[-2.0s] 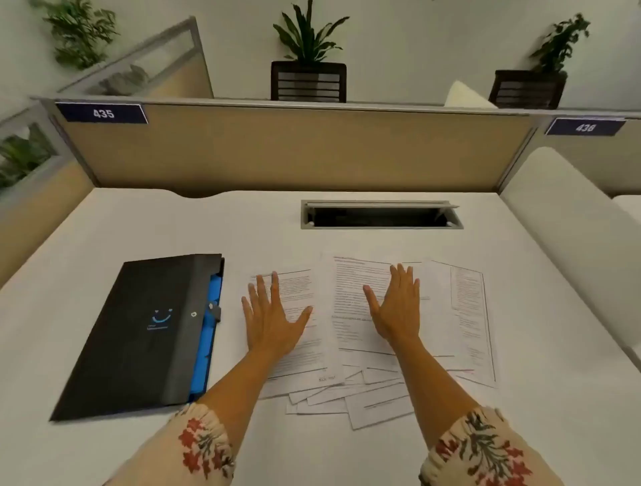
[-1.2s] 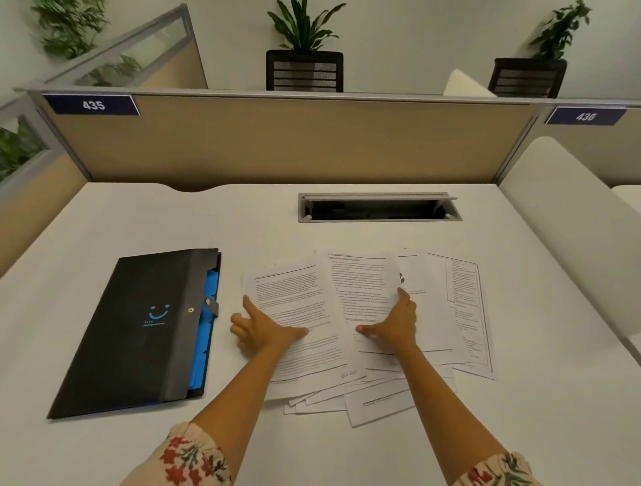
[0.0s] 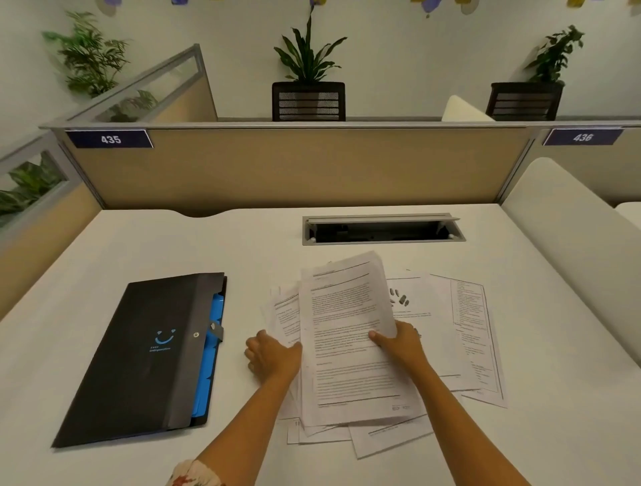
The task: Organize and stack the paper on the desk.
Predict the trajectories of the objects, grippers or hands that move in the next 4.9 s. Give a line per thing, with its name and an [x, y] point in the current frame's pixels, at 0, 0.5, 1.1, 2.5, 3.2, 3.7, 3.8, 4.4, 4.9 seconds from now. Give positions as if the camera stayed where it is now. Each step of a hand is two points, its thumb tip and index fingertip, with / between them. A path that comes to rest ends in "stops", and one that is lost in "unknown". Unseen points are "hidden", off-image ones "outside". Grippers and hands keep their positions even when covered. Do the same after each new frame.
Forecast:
printed text sheets: [353, 341] [394, 340] [366, 353] [317, 354] hidden hidden hidden hidden hidden
papers with bacteria drawings: [426, 326] [426, 326] [426, 326] [437, 297] [330, 351] [337, 335] [339, 337] [313, 329] [290, 317]
left hand: [302, 341]/[265, 333] [313, 339]/[298, 334] [342, 333]/[310, 321] [290, 347]/[286, 345] [309, 339]/[302, 336] [315, 318]/[311, 311] [314, 314]/[308, 307] [292, 306]/[283, 294] [253, 300]/[268, 289]
right hand: [368, 333]/[374, 328] [415, 338]/[415, 335] [377, 343]/[403, 328] [464, 328]/[461, 335] [354, 352]/[375, 336] [363, 314]/[372, 297] [357, 312]/[365, 300] [408, 334]/[439, 320] [436, 351]/[479, 343]

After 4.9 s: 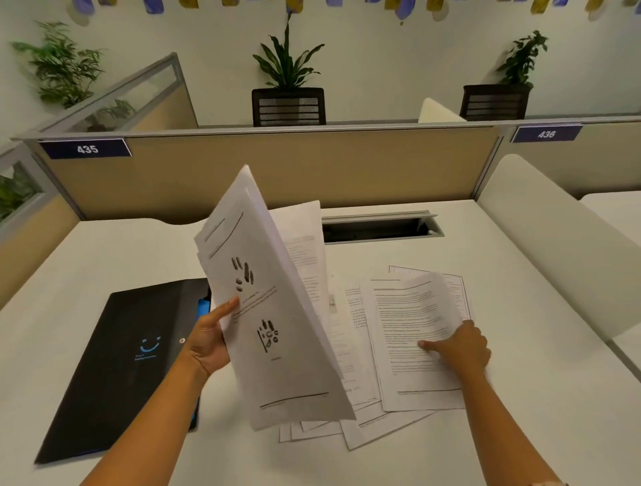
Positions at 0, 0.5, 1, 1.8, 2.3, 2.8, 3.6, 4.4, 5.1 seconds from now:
papers with bacteria drawings: [270, 311] [313, 340] [321, 334] [326, 288] [328, 300] [335, 299] [409, 319] [402, 322] [402, 322]
papers with gray photos: hidden hidden [250, 380] [250, 380] [250, 380] [250, 380] [271, 347] [272, 331] [336, 352]
left hand: [237, 301]/[252, 289] [281, 308]/[293, 307] [292, 309]/[294, 306] [307, 279]/[295, 267] [308, 278]/[296, 264] [319, 307]/[307, 286] [277, 342]/[237, 307] [267, 319]/[254, 314] [323, 339]/[297, 326]
right hand: [419, 342]/[459, 332] [411, 307]/[417, 302] [368, 313]/[365, 322] [349, 291]/[354, 279] [347, 291]/[354, 271] [362, 301]/[361, 291] [410, 329]/[397, 327] [406, 331]/[400, 327] [405, 331]/[399, 327]

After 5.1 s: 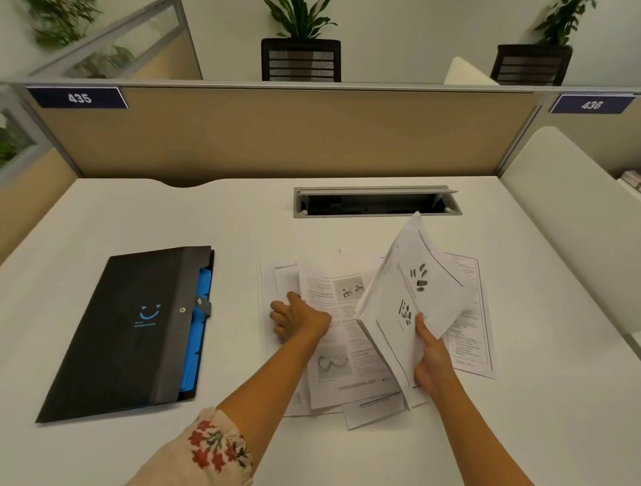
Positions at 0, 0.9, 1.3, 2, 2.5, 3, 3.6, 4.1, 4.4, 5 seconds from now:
papers with bacteria drawings: [413, 306] [407, 305] [388, 317] hidden hidden hidden hidden hidden hidden hidden
papers with gray photos: [343, 336] [336, 308] [249, 248] [326, 317] [336, 288] [334, 274] [336, 271] [273, 225] [219, 218] [185, 221]
papers with circular diagram: hidden hidden hidden [420, 300] [420, 300] [420, 300] [420, 300] [388, 314] [385, 313] [309, 319]
left hand: [328, 316]/[301, 302] [329, 297]/[315, 288] [237, 253]/[227, 248] [309, 300]/[301, 281] [319, 277]/[311, 264] [307, 239]/[297, 226] [321, 266]/[307, 246] [264, 241]/[239, 242] [225, 241]/[201, 243] [193, 248]/[173, 248]
right hand: [414, 315]/[408, 309] [413, 315]/[407, 309] [409, 317]/[411, 309] [381, 298]/[371, 302] [357, 280]/[360, 272] [367, 250]/[384, 225] [353, 282]/[361, 260] [387, 323]/[441, 306] [389, 325]/[435, 302] [325, 339]/[362, 297]

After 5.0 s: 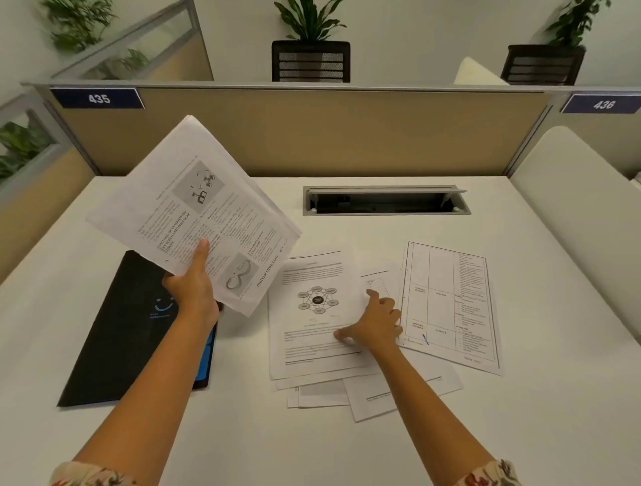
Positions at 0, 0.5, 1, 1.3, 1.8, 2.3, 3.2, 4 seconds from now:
papers with gray photos: [200, 215] [191, 220] [207, 219] [226, 221] [234, 220] [229, 226] [224, 229] [219, 236]
papers with circular diagram: [319, 313] [307, 316] [338, 301] [419, 290] [437, 305] [443, 302] [377, 329] [382, 321]
left hand: [207, 242]/[188, 241] [200, 244]/[182, 243] [217, 241]/[197, 237] [237, 243]/[220, 237] [241, 244]/[223, 239] [236, 247]/[217, 241] [232, 251]/[214, 249] [227, 256]/[209, 254]
right hand: [334, 333]/[370, 293] [326, 334]/[372, 302] [371, 308]/[378, 303] [453, 310]/[458, 314] [468, 332]/[493, 329] [476, 324]/[490, 322] [415, 334]/[424, 325] [424, 327]/[427, 322]

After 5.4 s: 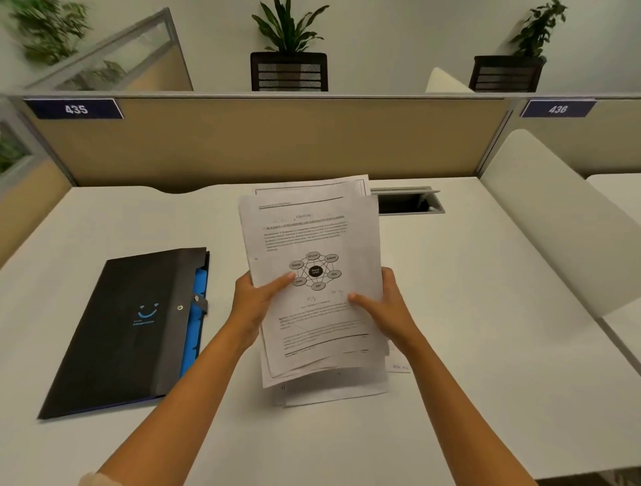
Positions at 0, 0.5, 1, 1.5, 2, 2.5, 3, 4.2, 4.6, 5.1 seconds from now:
papers with circular diagram: [317, 281] [325, 291] [326, 286] [326, 286] [326, 286] [325, 284] [325, 286] [201, 226] [192, 228] [182, 227]
grayish two-column printed sheets: [335, 386] [335, 386] [335, 386] [335, 386] [335, 386] [335, 386] [335, 386] [317, 337] [314, 332] [341, 318]
left hand: [292, 267]/[283, 258] [297, 262]/[290, 244] [294, 234]/[277, 217] [277, 222]/[277, 220] [308, 264]/[299, 247] [309, 273]/[299, 252] [306, 277]/[296, 257] [215, 258]/[189, 270] [207, 260]/[183, 274] [203, 260]/[178, 271]
right hand: [350, 291]/[366, 270] [351, 267]/[365, 241] [365, 234]/[373, 231] [370, 227]/[377, 229] [342, 274]/[351, 252] [339, 280]/[349, 261] [338, 286]/[348, 267] [312, 337]/[362, 309] [313, 335]/[353, 319] [371, 309]/[378, 309]

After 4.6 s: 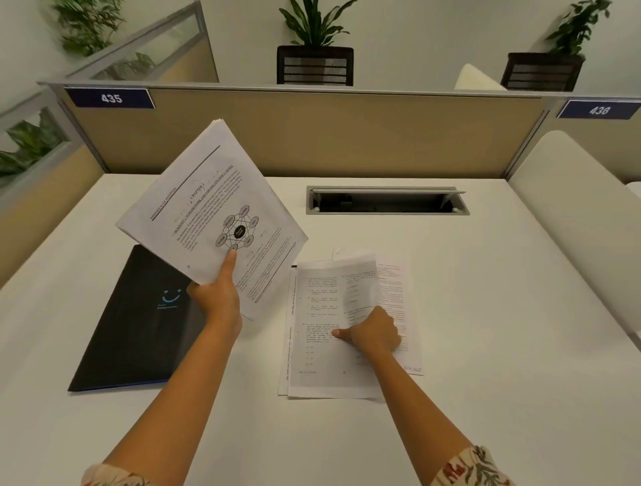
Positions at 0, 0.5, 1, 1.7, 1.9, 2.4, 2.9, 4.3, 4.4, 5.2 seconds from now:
papers with circular diagram: [218, 217] [210, 216] [215, 219] [211, 221] [208, 221] [211, 220] [213, 233] hidden hidden hidden
grayish two-column printed sheets: [335, 327] [364, 315] [366, 319] [345, 329] [341, 334] [343, 331] [367, 310] [333, 261] [336, 280] [339, 275]
left hand: [232, 249]/[207, 262] [227, 249]/[203, 259] [231, 253]/[207, 262] [229, 254]/[204, 264] [225, 253]/[198, 265] [227, 251]/[203, 259] [223, 253]/[201, 260] [316, 255]/[302, 234] [313, 250]/[304, 233] [290, 219]/[298, 228]
right hand: [330, 330]/[370, 317] [389, 308]/[396, 308] [380, 318]/[410, 307] [375, 311]/[378, 304] [356, 319]/[383, 301] [355, 319]/[381, 315] [395, 305]/[398, 301] [353, 259]/[364, 239] [357, 257]/[369, 235] [383, 221]/[381, 226]

